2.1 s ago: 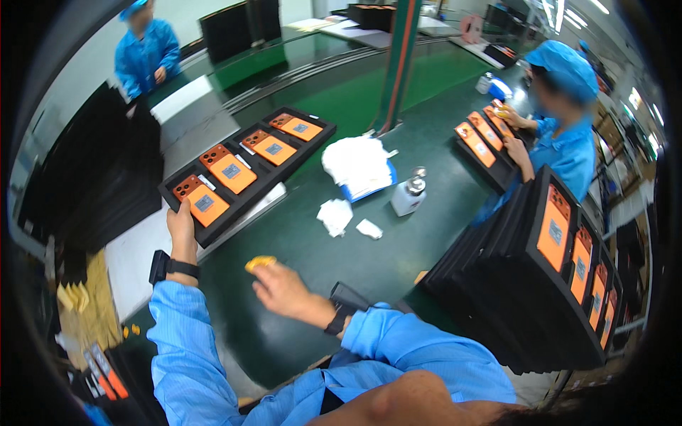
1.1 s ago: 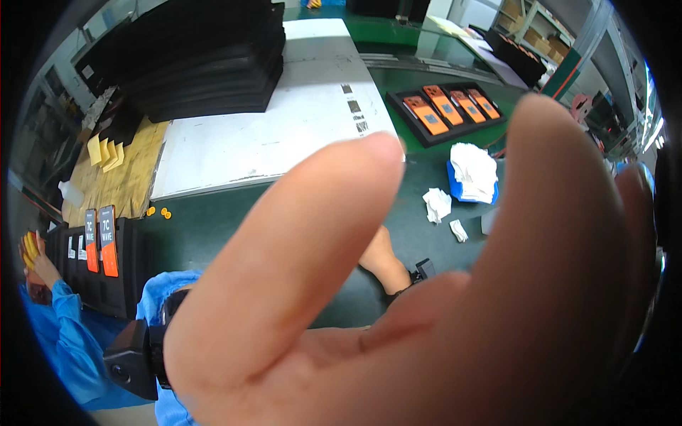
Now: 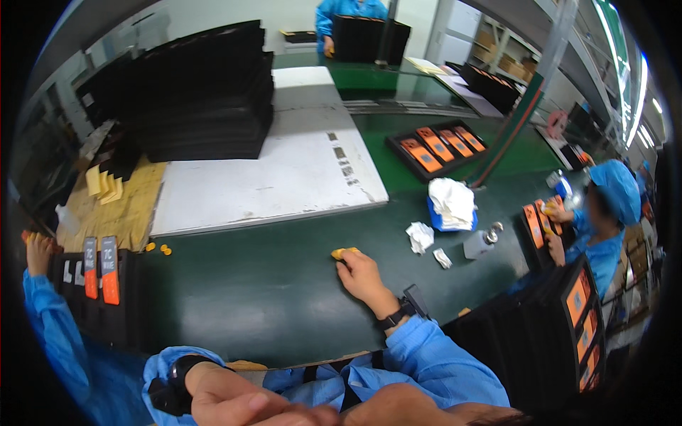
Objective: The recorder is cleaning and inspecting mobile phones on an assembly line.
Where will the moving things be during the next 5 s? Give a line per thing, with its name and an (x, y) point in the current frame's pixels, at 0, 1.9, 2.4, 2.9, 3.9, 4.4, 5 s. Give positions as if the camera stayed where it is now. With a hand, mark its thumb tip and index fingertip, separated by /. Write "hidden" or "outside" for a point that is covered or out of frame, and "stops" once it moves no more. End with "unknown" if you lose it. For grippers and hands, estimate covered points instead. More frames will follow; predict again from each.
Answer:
black foam phone tray: hidden hidden hidden (302, 33) (327, 47) (353, 141) (328, 258)
orange smartphone: hidden hidden hidden hidden (344, 51) (366, 134) (351, 261)
orange smartphone: hidden hidden hidden hidden (356, 67) (406, 198) (403, 310)

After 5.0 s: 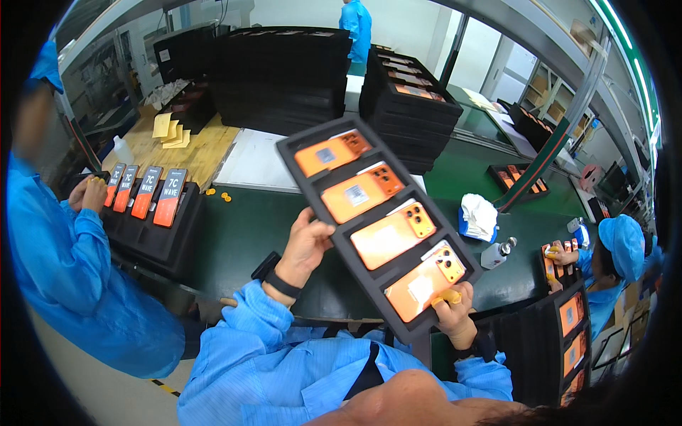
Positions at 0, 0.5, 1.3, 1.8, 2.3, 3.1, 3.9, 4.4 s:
black foam phone tray: (378, 224) (335, 257) (337, 259) (337, 259) (337, 259) (337, 259) (336, 259) (343, 266)
stack of black foam trays: (408, 115) (408, 115) (409, 113) (398, 103) (397, 95) (383, 136) stops
orange smartphone: (392, 234) (358, 260) (359, 264) (359, 264) (359, 264) (359, 264) (357, 264) (365, 264)
orange smartphone: (425, 282) (401, 271) (399, 273) (399, 273) (399, 273) (399, 273) (400, 274) (407, 267)
left hand: (329, 228)/(326, 204) (310, 292)/(309, 286) (309, 299)/(304, 290) (308, 312)/(302, 303) (301, 309)/(297, 301) (303, 304)/(301, 297) (282, 259)/(277, 263) (286, 273)/(282, 273)
right hand: (432, 304)/(437, 301) (429, 272)/(426, 259) (391, 178)/(400, 173) (384, 165)/(392, 168) (377, 144)/(385, 147) (391, 156)/(397, 145) (420, 287)/(428, 270) (429, 276)/(432, 262)

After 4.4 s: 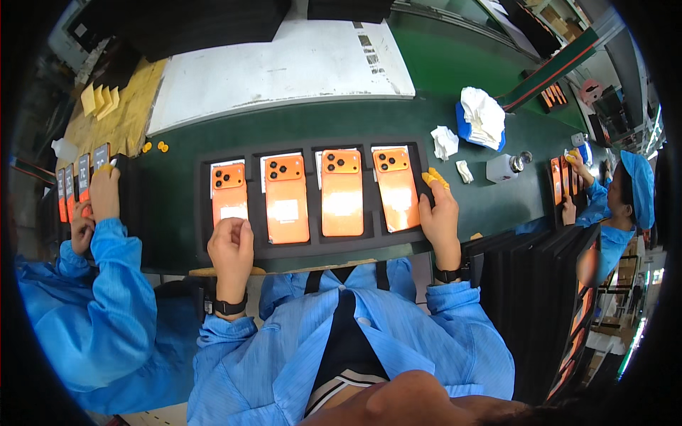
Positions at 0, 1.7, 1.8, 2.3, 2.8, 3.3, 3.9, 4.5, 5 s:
orange smartphone: (342, 192) (334, 179) (335, 179) (341, 195) (339, 195) (340, 195) (338, 194) (338, 195) (341, 179)
orange smartphone: (396, 189) (353, 180) (351, 182) (352, 197) (350, 196) (350, 196) (347, 194) (347, 195) (351, 179)
left hand: (247, 223)/(243, 224) (334, 201)/(328, 185) (334, 202)/(328, 183) (352, 249)/(336, 186) (349, 252)/(335, 193) (346, 251)/(335, 195) (329, 230)/(332, 193) (330, 210)/(330, 176) (328, 204)/(331, 168)
right hand: (425, 196)/(428, 179) (359, 195)/(366, 192) (355, 196)/(363, 194) (355, 202)/(352, 184) (355, 201)/(350, 180) (355, 202)/(350, 180) (352, 201)/(347, 179) (355, 202)/(347, 180) (357, 196)/(355, 172)

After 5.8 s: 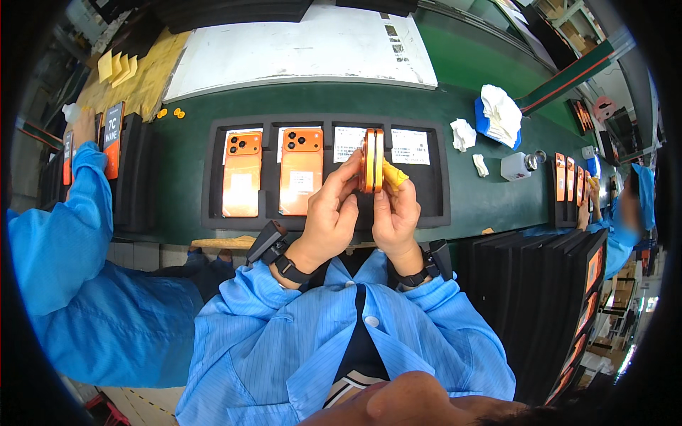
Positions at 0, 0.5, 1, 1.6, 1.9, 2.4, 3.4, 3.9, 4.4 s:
orange smartphone: (369, 161) (364, 148) (360, 164) (366, 170) (367, 169) (366, 165) (372, 161) (375, 168) (354, 162)
left hand: (350, 196)/(355, 156) (343, 180)/(359, 136) (342, 200)/(353, 165) (343, 191)/(360, 151) (342, 190)/(361, 150) (347, 185)/(361, 145) (359, 191)/(358, 130) (378, 197)/(383, 130) (368, 185)/(375, 132)
right hand: (380, 188)/(383, 164) (384, 172)/(379, 149) (380, 191)/(374, 178) (375, 180)/(375, 153) (377, 178)/(377, 152) (379, 172)/(378, 145) (386, 186)/(389, 162) (393, 185)/(393, 163) (365, 177)/(372, 158)

